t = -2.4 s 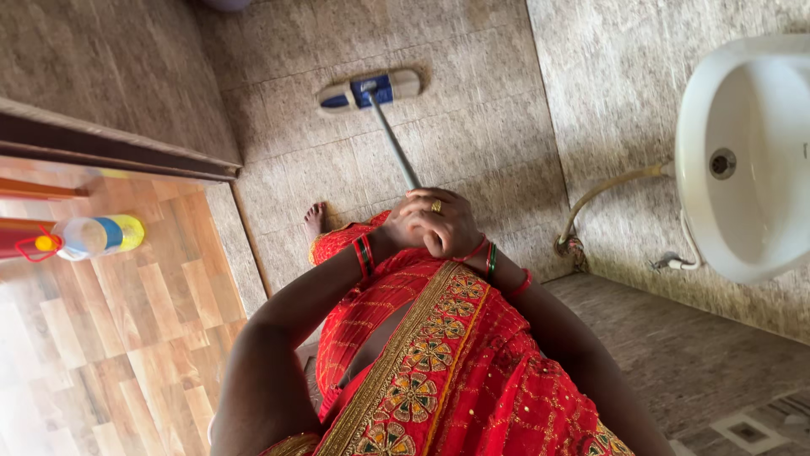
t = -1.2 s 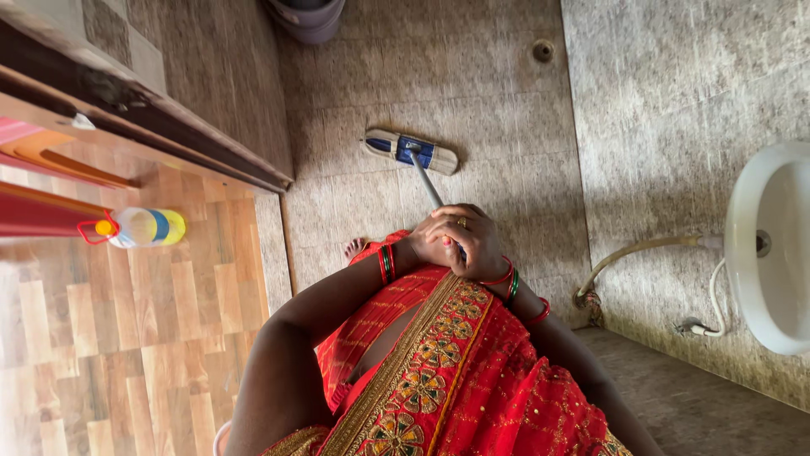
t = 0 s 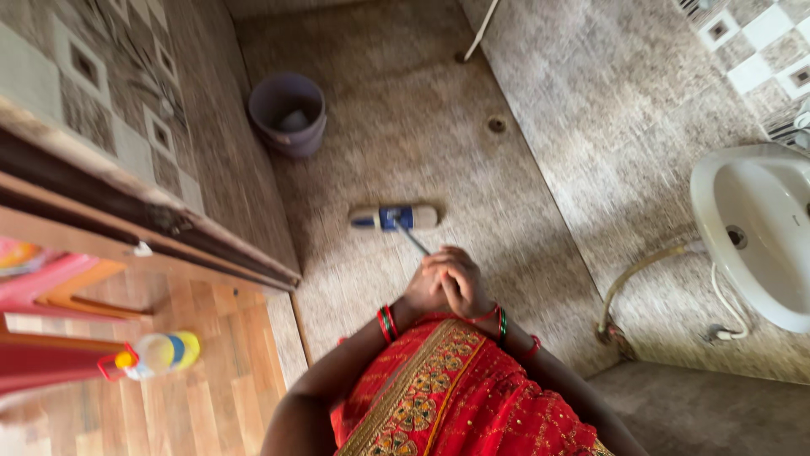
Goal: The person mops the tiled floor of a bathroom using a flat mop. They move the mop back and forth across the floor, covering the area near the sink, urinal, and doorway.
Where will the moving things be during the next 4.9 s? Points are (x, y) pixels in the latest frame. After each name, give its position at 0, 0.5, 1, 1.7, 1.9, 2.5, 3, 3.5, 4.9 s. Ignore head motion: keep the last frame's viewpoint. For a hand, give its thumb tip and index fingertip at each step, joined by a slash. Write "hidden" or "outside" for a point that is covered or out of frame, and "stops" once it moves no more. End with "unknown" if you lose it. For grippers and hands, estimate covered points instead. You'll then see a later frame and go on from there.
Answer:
blue and white flat mop with gray handle: (396, 218) (403, 222) (408, 164) (414, 204) (410, 207) (405, 159) (402, 179) (396, 207) (355, 233)
left hand: (457, 285)/(455, 282) (450, 280)/(445, 275) (433, 264)/(434, 259) (432, 280)/(437, 274) (435, 285)/(437, 274) (415, 254)/(414, 252) (422, 266)/(423, 256) (427, 284)/(432, 276) (438, 290)/(437, 281)
right hand: (440, 269)/(430, 271) (431, 291)/(436, 296) (413, 267)/(425, 264) (412, 283)/(418, 278) (418, 283)/(412, 277) (404, 263)/(393, 240) (409, 267)/(397, 250) (416, 276)/(399, 278) (403, 280)/(389, 280)

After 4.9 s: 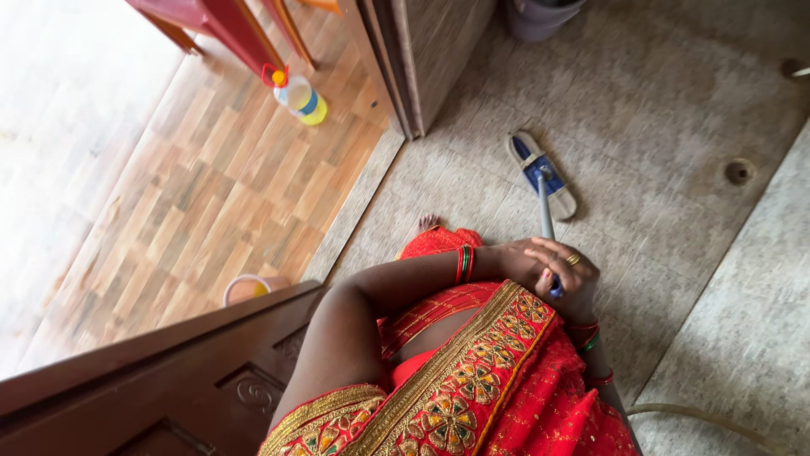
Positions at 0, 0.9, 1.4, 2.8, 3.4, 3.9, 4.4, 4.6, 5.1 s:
blue and white flat mop with gray handle: (542, 176) (532, 155) (512, 153) (540, 156) (489, 177) (479, 170) (520, 152) (542, 153) (562, 178)
left hand: (544, 286)/(552, 279) (554, 265)/(556, 258) (545, 279)/(557, 272) (504, 259)/(504, 252) (521, 273)/(525, 264) (506, 283)/(517, 279) (514, 278)/(517, 272) (513, 275)/(512, 266) (525, 301)/(520, 292)
right hand: (544, 263)/(531, 248) (550, 245)/(535, 249) (552, 255)/(544, 263) (489, 263)/(498, 266) (495, 259)/(502, 267) (488, 260)/(489, 271) (508, 259)/(511, 267) (508, 263)/(515, 272) (532, 286)/(542, 294)

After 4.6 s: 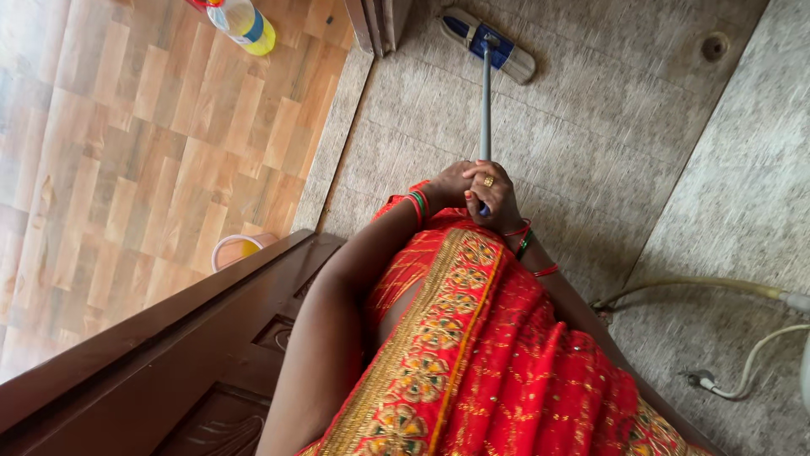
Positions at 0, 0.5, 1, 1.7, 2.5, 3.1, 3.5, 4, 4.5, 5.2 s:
blue and white flat mop with gray handle: (489, 47) (514, 75) (558, 28) (580, 102) (620, 40) (623, 110) (646, 56) (655, 56) (651, 107) (733, 130)
left hand: (483, 193)/(480, 184) (496, 220)/(491, 212) (493, 187)/(503, 154) (513, 218)/(513, 211) (521, 169)/(527, 152) (517, 206)/(523, 195) (508, 170)/(525, 143) (528, 157)/(538, 147) (515, 198)/(519, 191) (544, 164)/(561, 146)
right hand: (467, 189)/(476, 196) (491, 211)/(505, 217) (480, 193)/(488, 198) (524, 226)/(534, 239) (517, 174)/(527, 186) (530, 216)/(534, 222) (516, 180)/(521, 186) (519, 181)/(525, 187) (532, 216)/(537, 221) (543, 180)/(553, 186)

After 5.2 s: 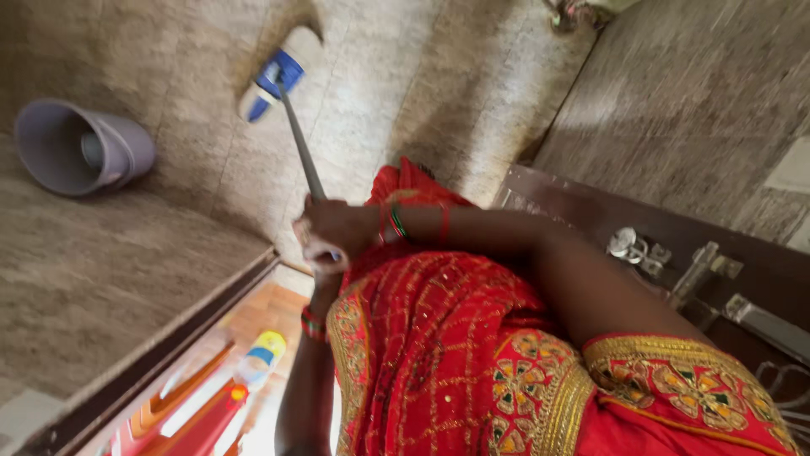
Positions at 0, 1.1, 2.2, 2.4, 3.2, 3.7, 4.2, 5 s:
blue and white flat mop with gray handle: (280, 75) (252, 63) (261, 32) (261, 36) (305, 39) (301, 57) (316, 79) (281, 44)
left hand: (340, 220)/(326, 203) (347, 179)/(321, 154) (367, 162)/(348, 131) (361, 170)/(343, 139) (383, 179)/(373, 155) (404, 171)/(399, 157) (426, 180)/(423, 163) (418, 144)/(413, 131)
right hand: (326, 268)/(332, 255) (322, 222)/(322, 221) (348, 211)/(349, 206) (357, 218)/(357, 209) (360, 218)/(367, 214) (360, 205)/(373, 201) (406, 215)/(410, 215) (396, 156)/(411, 173)

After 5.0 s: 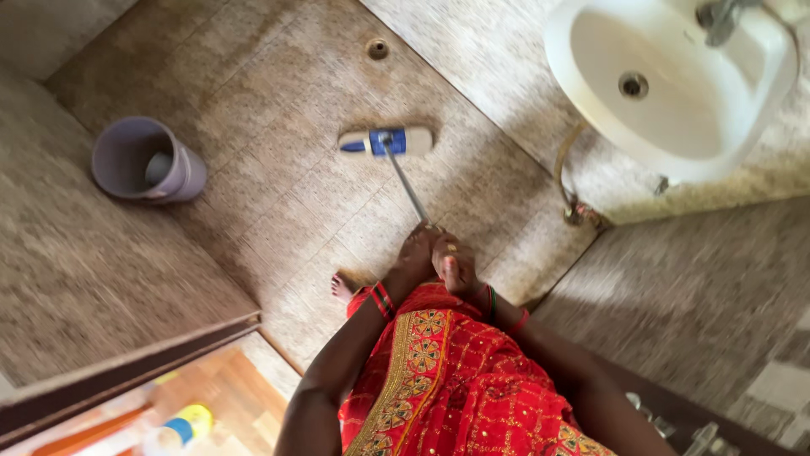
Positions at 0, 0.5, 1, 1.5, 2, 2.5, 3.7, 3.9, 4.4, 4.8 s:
blue and white flat mop with gray handle: (386, 142) (373, 146) (354, 144) (330, 201) (289, 182) (291, 237) (277, 202) (267, 180) (254, 169) (281, 210)
left hand: (450, 256)/(448, 245) (460, 254)/(457, 236) (460, 236)/(453, 214) (462, 259)/(456, 243) (409, 242)/(395, 227) (395, 265)/(388, 253) (380, 260)/(368, 241) (371, 253)/(358, 232) (364, 240)/(346, 218) (383, 263)/(369, 245)
right hand: (448, 256)/(449, 276) (450, 258)/(455, 263) (447, 241)/(454, 249) (455, 278)/(458, 281) (393, 267)/(394, 266) (366, 303)/(381, 295) (353, 293)/(368, 286) (349, 283)/(358, 277) (334, 268)/(347, 266) (334, 291)/(351, 286)

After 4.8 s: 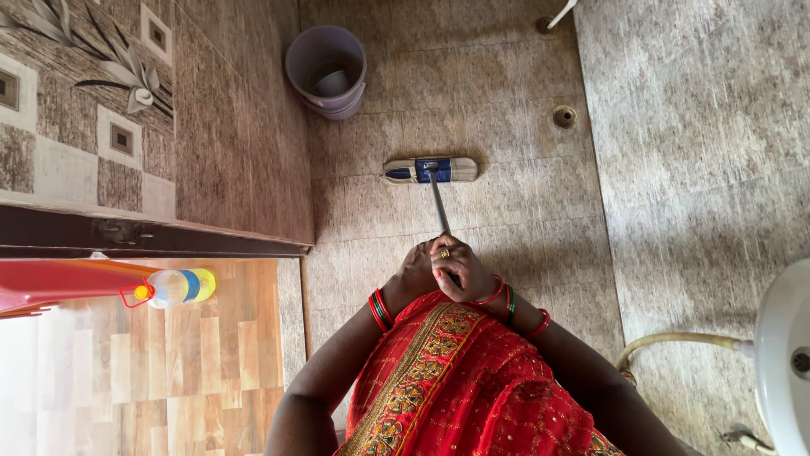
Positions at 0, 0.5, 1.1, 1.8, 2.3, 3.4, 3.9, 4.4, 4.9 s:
blue and white flat mop with gray handle: (432, 171) (440, 142) (443, 148) (466, 158) (471, 135) (471, 187) (483, 137) (468, 184) (482, 161)
left hand: (451, 273)/(452, 250) (452, 254)/(453, 239) (464, 251)/(468, 239) (465, 243)/(463, 223) (465, 234)/(468, 203) (499, 233)/(508, 232) (479, 229)/(493, 217) (501, 267)/(516, 258) (499, 263)/(510, 258)
right hand: (436, 272)/(448, 279) (429, 265)/(447, 266) (444, 251)/(446, 249) (449, 239)/(450, 241) (455, 218)/(456, 215) (455, 218)/(452, 208) (456, 230)/(453, 210) (466, 261)/(469, 242) (486, 268)/(480, 258)

